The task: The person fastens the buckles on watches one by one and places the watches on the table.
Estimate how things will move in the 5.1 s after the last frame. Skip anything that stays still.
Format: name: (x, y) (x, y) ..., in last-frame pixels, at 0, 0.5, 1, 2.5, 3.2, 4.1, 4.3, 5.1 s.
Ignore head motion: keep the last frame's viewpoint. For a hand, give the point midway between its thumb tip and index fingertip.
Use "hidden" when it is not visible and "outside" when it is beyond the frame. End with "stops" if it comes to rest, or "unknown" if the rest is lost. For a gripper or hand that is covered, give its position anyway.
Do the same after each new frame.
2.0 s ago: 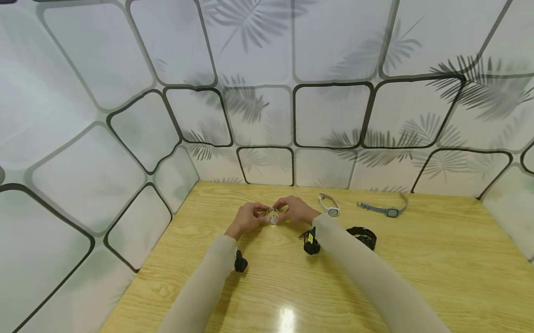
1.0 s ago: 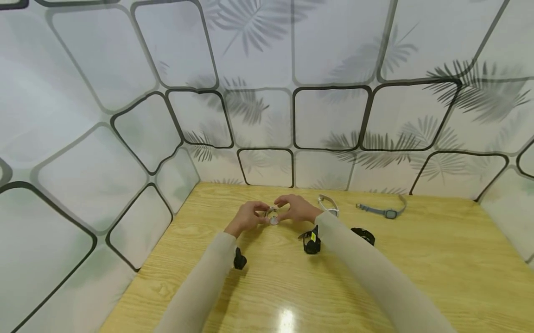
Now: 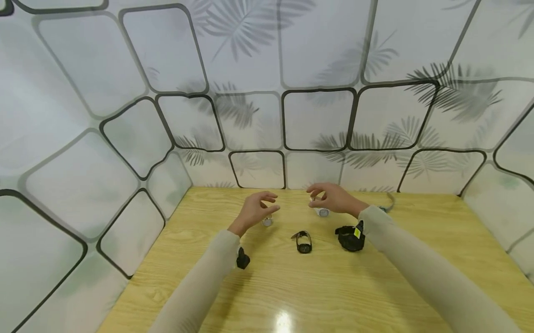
left hand: (279, 202) (293, 197) (307, 197) (319, 208) (319, 211) (318, 206) (317, 203) (315, 198)
right hand: (307, 198) (319, 196) (322, 198) (323, 208) (325, 213) (325, 203) stops

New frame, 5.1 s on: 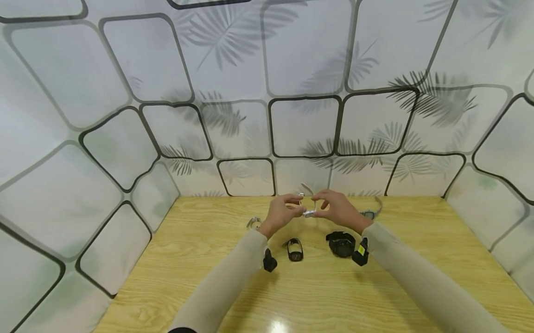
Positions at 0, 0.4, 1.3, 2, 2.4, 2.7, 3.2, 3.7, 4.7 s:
white digital watch: (309, 208) (308, 207) (308, 209) (311, 213) stops

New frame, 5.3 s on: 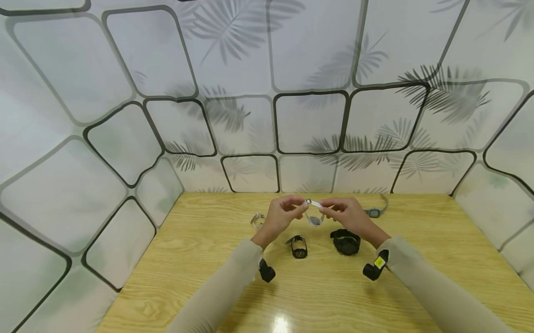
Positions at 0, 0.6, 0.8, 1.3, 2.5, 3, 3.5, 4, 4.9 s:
white digital watch: (315, 214) (313, 217) (313, 218) (311, 220) (311, 220) (311, 221) (307, 218) stops
right hand: (318, 207) (315, 210) (314, 210) (313, 213) (312, 216) (311, 217) (313, 212) (308, 205) (308, 205)

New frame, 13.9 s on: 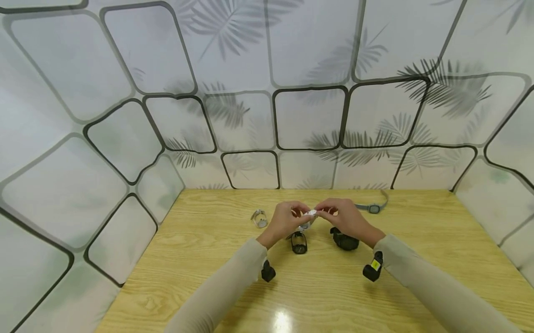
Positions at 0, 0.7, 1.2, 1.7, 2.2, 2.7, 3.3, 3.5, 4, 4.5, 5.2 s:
left hand: (312, 215) (313, 214) (312, 212) (314, 213) (314, 213) (313, 212) (306, 205) (306, 204) (307, 206) (306, 206) (307, 213)

